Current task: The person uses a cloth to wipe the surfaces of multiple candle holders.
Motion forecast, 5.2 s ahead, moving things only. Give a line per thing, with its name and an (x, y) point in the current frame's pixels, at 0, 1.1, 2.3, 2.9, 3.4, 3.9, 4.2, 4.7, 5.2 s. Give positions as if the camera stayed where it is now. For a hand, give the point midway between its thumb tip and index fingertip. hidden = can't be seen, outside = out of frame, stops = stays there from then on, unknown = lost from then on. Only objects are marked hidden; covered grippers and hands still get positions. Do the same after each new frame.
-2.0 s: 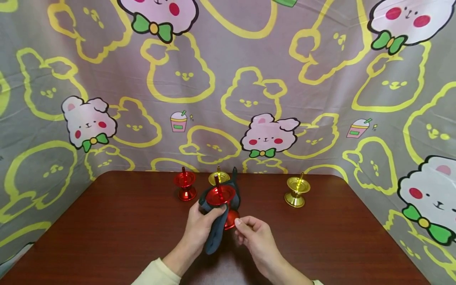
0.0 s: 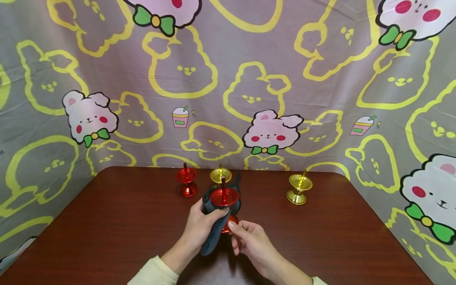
dark gray cloth: (214, 222) (215, 227) (213, 223) (196, 213) (183, 211) (182, 211) (181, 212) (176, 213) (177, 214)
red candle holder: (226, 208) (227, 214) (235, 210) (254, 190) (258, 185) stops
left hand: (226, 204) (228, 209) (220, 209) (194, 202) (180, 200) (178, 200) (176, 199) stops
right hand: (231, 230) (239, 202) (246, 201) (264, 187) (267, 184) (267, 186) (268, 188) (250, 206) (230, 195)

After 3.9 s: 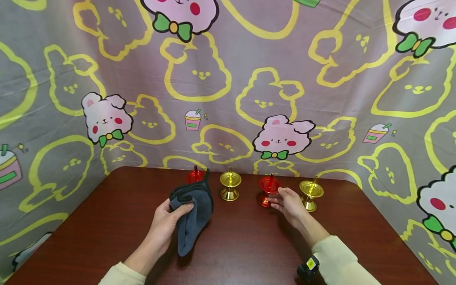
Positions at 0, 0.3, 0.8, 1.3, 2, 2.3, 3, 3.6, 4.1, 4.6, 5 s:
dark gray cloth: (193, 212) (192, 213) (187, 214) (189, 216) (188, 215) (189, 214) (206, 212) (225, 221) (223, 226) (223, 230) (223, 225)
gold candle holder: (230, 185) (230, 185) (230, 185) (230, 185) (229, 185) (228, 185) (237, 213) (250, 227) (248, 232) (250, 238) (247, 232)
left hand: (190, 201) (188, 201) (184, 202) (185, 202) (184, 203) (185, 202) (206, 201) (235, 214) (238, 221) (240, 225) (240, 221)
right hand: (277, 191) (278, 193) (261, 210) (240, 198) (229, 189) (228, 190) (235, 215) (248, 235) (244, 241) (249, 245) (245, 243)

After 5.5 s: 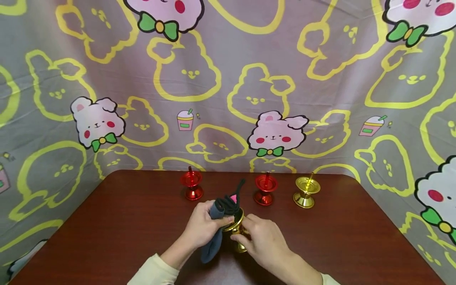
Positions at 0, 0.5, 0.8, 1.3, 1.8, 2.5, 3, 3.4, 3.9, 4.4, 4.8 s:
dark gray cloth: (218, 222) (214, 220) (214, 222) (215, 223) (215, 222) (212, 226) (214, 226) (212, 226) (216, 231) (220, 242) (219, 242)
left hand: (234, 215) (227, 217) (226, 218) (229, 212) (229, 214) (227, 215) (227, 213) (226, 216) (210, 212) (222, 222) (223, 221)
right hand: (234, 235) (235, 236) (234, 240) (230, 232) (231, 231) (226, 232) (230, 229) (230, 231) (235, 226) (232, 232) (232, 231)

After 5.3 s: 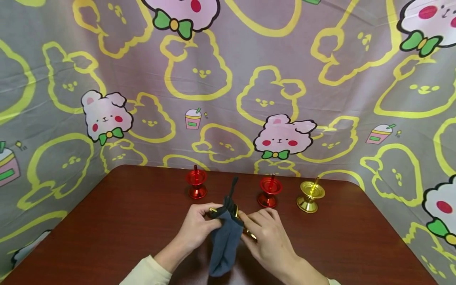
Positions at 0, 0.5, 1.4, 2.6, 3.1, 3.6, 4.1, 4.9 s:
dark gray cloth: (226, 237) (223, 240) (228, 237) (233, 246) (234, 247) (228, 247) stops
gold candle holder: (239, 222) (240, 228) (243, 221) (241, 211) (237, 212) (231, 211) (230, 210) (226, 210)
left hand: (227, 216) (226, 219) (225, 214) (234, 219) (238, 218) (234, 215) (230, 213) (228, 217)
right hand: (238, 225) (238, 234) (243, 222) (243, 216) (242, 218) (241, 217) (249, 223) (240, 232)

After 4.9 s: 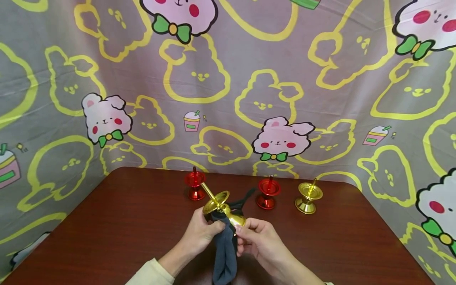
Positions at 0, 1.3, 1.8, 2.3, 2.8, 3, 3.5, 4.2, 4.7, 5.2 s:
dark gray cloth: (226, 245) (220, 247) (217, 245) (222, 247) (223, 249) (221, 248) (216, 247) (214, 249) (210, 249) (213, 252)
left hand: (226, 218) (224, 220) (223, 218) (225, 216) (227, 219) (221, 216) (223, 218) (222, 219) (218, 217) (224, 227)
right hand: (238, 233) (242, 228) (231, 239) (241, 220) (243, 223) (237, 228) (234, 231) (220, 243) (227, 234) (239, 232)

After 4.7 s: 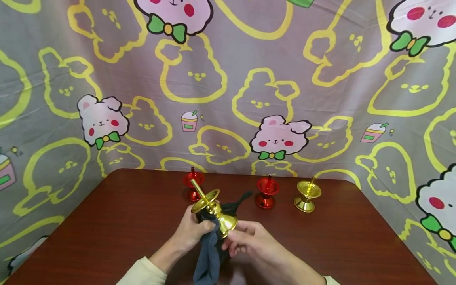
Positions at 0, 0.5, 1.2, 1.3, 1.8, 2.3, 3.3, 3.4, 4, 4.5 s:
gold candle holder: (215, 210) (220, 218) (219, 216) (219, 215) (214, 216) (219, 221) (216, 215) (216, 215) (218, 218) (223, 216)
left hand: (217, 217) (222, 227) (221, 221) (221, 220) (216, 224) (220, 228) (217, 217) (217, 217) (220, 221) (207, 217)
right hand: (225, 234) (238, 232) (231, 237) (229, 237) (226, 229) (234, 231) (224, 239) (225, 239) (221, 218) (221, 218)

